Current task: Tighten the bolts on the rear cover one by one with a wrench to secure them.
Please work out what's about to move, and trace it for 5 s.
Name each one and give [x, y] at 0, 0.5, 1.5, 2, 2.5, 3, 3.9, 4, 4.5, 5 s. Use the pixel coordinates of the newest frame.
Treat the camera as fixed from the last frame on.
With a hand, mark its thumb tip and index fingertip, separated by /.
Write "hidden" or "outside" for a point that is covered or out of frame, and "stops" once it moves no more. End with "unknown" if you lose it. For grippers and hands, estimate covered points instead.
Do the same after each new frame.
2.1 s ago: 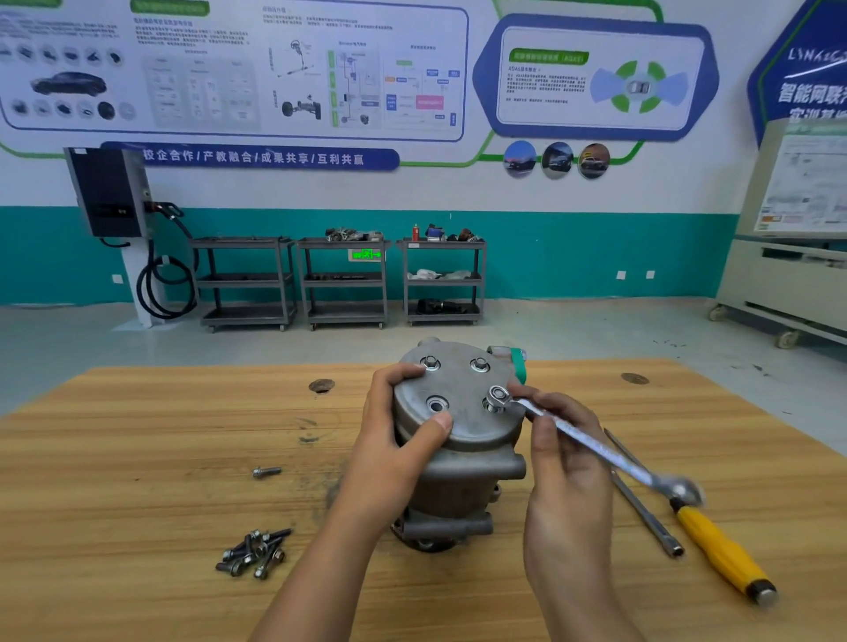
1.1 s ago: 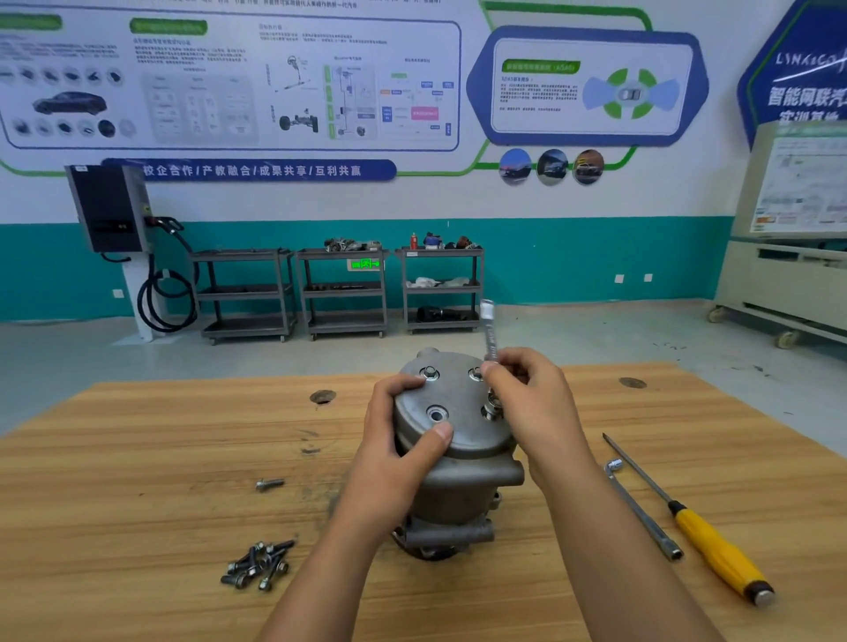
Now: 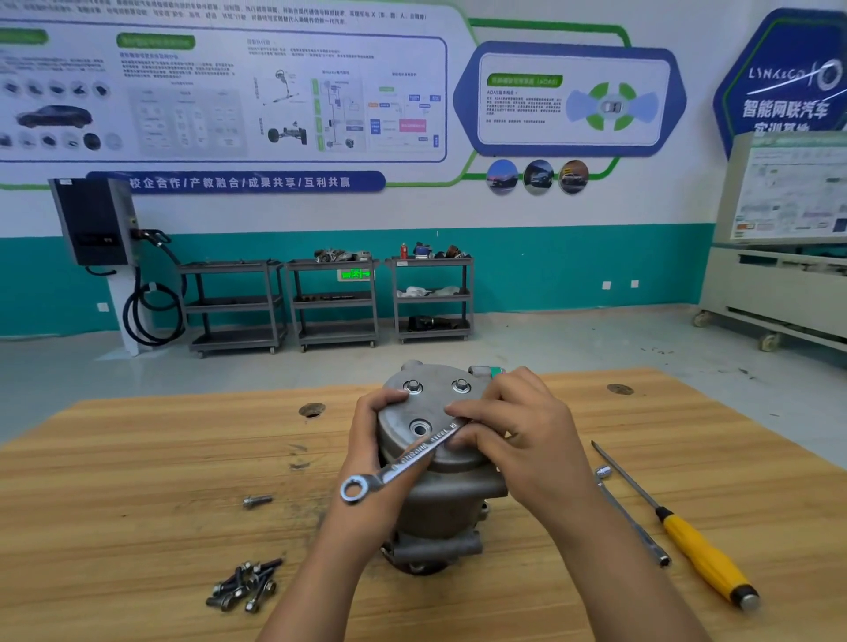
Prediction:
silver double-ended ring wrench: [418, 453] [441, 362] [459, 494] [414, 381] [473, 361] [546, 491] [526, 380] [554, 409] [432, 487] [430, 365]
left hand: [441, 443]/[409, 399] [439, 440]/[419, 394] [430, 443]/[413, 396] [433, 437]/[416, 394] [433, 440]/[413, 390] [438, 434]/[419, 395] [442, 435]/[424, 388] [441, 435]/[423, 387] [434, 441]/[417, 398] [434, 444]/[416, 397]
right hand: [452, 422]/[443, 402] [448, 374]/[458, 392] [474, 447]/[452, 412] [446, 370]/[471, 401] [462, 367]/[463, 368] [503, 456]/[490, 416] [500, 375]/[513, 362] [521, 391]/[547, 388] [458, 471]/[447, 424] [431, 363]/[439, 373]

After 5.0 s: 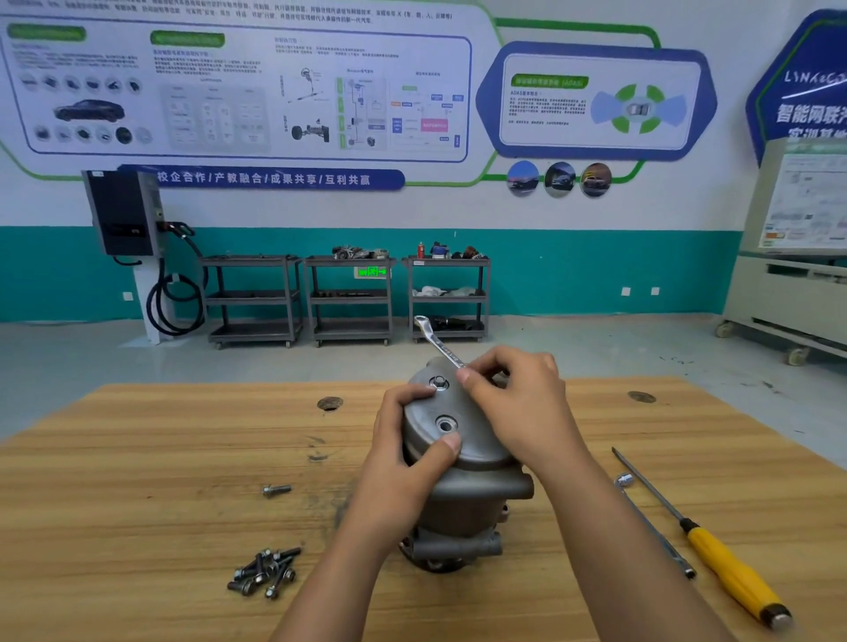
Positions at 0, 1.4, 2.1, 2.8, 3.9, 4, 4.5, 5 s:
silver double-ended ring wrench: [457, 363] [454, 367] [589, 435] [438, 467] [568, 507] [537, 506] [417, 449] [406, 454]
right hand: [458, 360]/[465, 371] [459, 375]/[484, 389] [609, 442]/[593, 414] [409, 472]/[393, 454] [525, 455]/[502, 435] [505, 471]/[489, 427] [441, 433]/[447, 424] [435, 439]/[426, 423]

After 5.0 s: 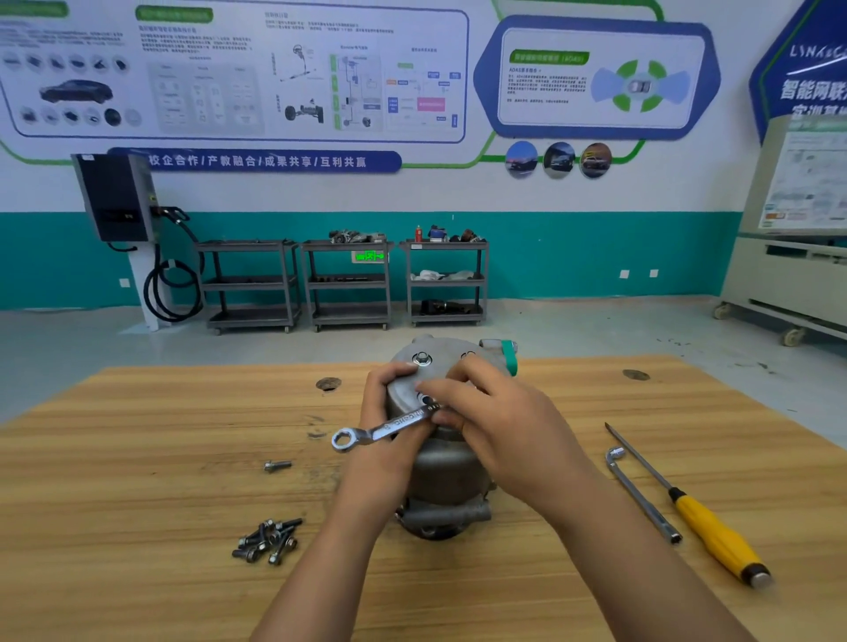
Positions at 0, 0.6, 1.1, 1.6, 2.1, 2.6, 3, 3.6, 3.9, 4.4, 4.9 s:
silver double-ended ring wrench: [401, 424] [559, 359] [514, 386] [531, 385] [515, 386] [508, 387] [512, 387] [532, 376] [563, 348] [511, 350] [505, 347]
short silver hex bolt: [277, 466] [277, 466] [286, 460] [292, 456] [433, 378] [428, 381] [432, 382] [429, 389] stops
left hand: [447, 406]/[422, 369] [440, 400]/[425, 362] [283, 465]/[274, 440] [296, 453]/[284, 453] [431, 390]/[444, 360] [431, 389]/[451, 367] [431, 390]/[450, 368] [451, 411]/[442, 373] [455, 425]/[438, 377] stops
right hand: [429, 409]/[421, 394] [511, 334]/[496, 320] [470, 391]/[470, 350] [492, 389]/[486, 355] [473, 389]/[467, 355] [465, 390]/[463, 354] [469, 391]/[467, 358] [516, 347]/[496, 340] [525, 309]/[522, 338] [487, 310]/[479, 352] [473, 319]/[466, 336]

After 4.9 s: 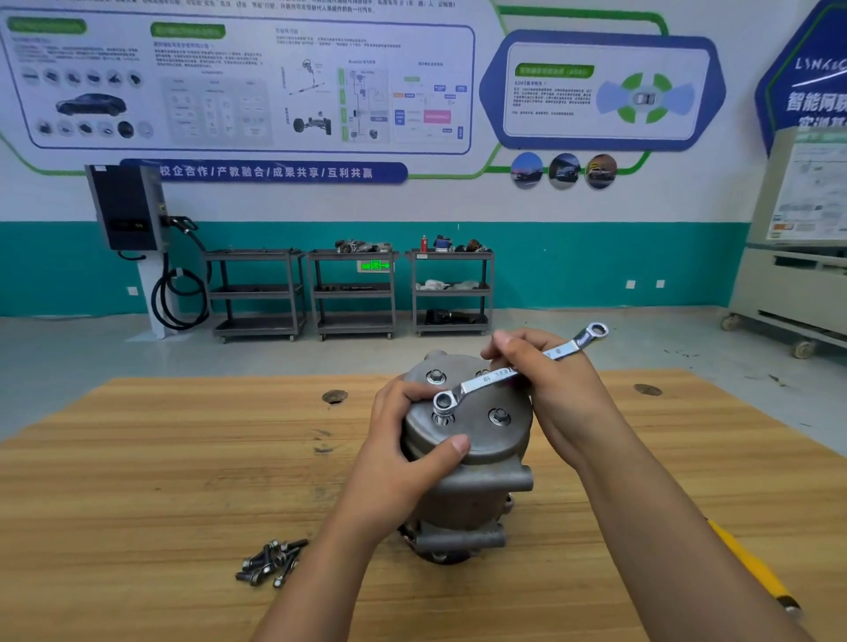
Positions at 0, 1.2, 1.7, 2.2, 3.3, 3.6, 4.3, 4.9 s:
silver double-ended ring wrench: [520, 367] [524, 474] [389, 467] [477, 361] [431, 483] [347, 450] [511, 369] [481, 498]
short silver hex bolt: [443, 410] [448, 410] [453, 410] [457, 410] [445, 411] [457, 407] [468, 411] [460, 412]
right hand: [487, 337]/[480, 355] [484, 453]/[474, 430] [425, 426]/[420, 420] [456, 348]/[451, 329] [380, 546]/[360, 482] [306, 451]/[321, 426] [475, 359]/[518, 354] [443, 477]/[452, 421]

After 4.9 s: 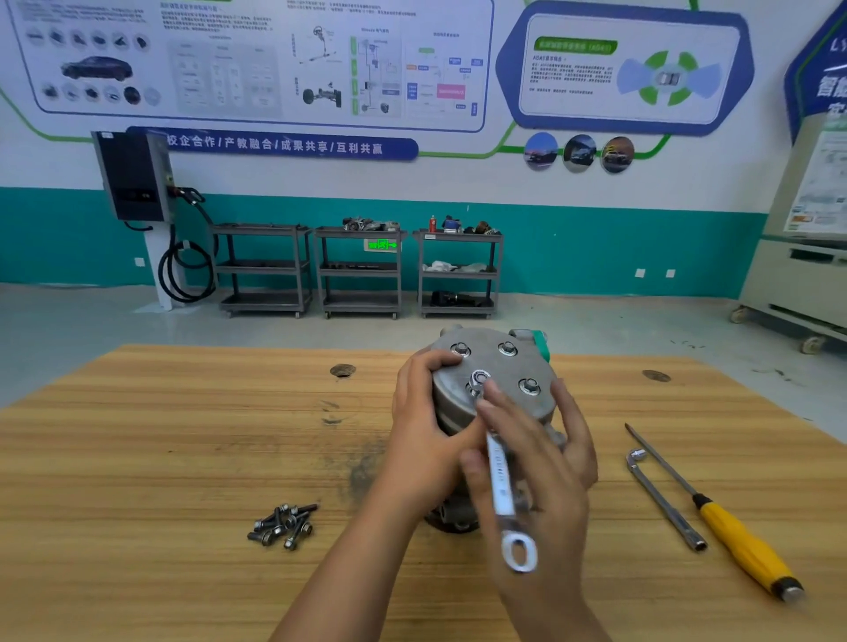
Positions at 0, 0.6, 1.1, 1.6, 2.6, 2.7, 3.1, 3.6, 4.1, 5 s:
silver double-ended ring wrench: [499, 466] [488, 339] [541, 476] [420, 331] [387, 397] [380, 363] [518, 352] [427, 446] [497, 343] [381, 382]
left hand: [509, 415]/[477, 359] [505, 421]/[468, 359] [515, 410]/[486, 354] [523, 401]/[481, 343] [445, 419]/[469, 387] [466, 402]/[453, 361] [504, 420]/[473, 365] [502, 406]/[479, 365] [518, 419]/[487, 364] [462, 419]/[455, 402]
right hand: [462, 444]/[471, 389] [474, 320]/[502, 316] [514, 438]/[485, 415] [424, 324]/[418, 315] [394, 396]/[392, 367] [376, 353]/[388, 344] [510, 332]/[532, 337] [469, 441]/[453, 381] [492, 318]/[513, 321] [368, 360]/[392, 368]

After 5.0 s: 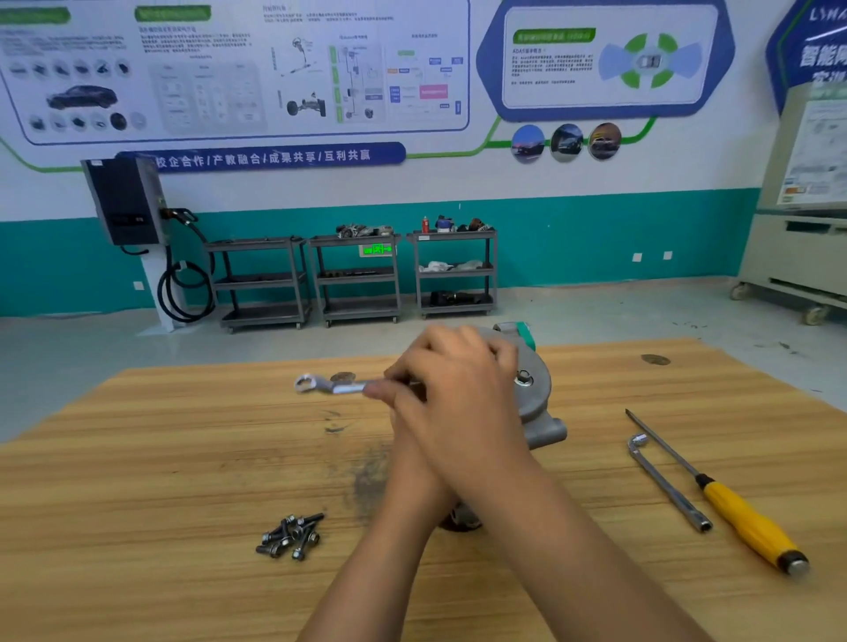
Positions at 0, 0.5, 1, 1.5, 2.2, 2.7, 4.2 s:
silver double-ended ring wrench: [371, 388] [537, 354] [445, 450] [420, 328] [572, 414] [385, 409] [542, 321]
left hand: [456, 418]/[449, 402] [508, 418]/[476, 362] [503, 400]/[477, 362] [509, 416]/[473, 345] [507, 416]/[476, 364] [449, 434]/[459, 415] [507, 418]/[469, 362]
right hand: [356, 367]/[382, 373] [527, 340]/[555, 328] [461, 465]/[448, 416] [412, 309]/[426, 319] [559, 395]/[593, 381] [402, 401]/[399, 382] [556, 267]/[545, 267]

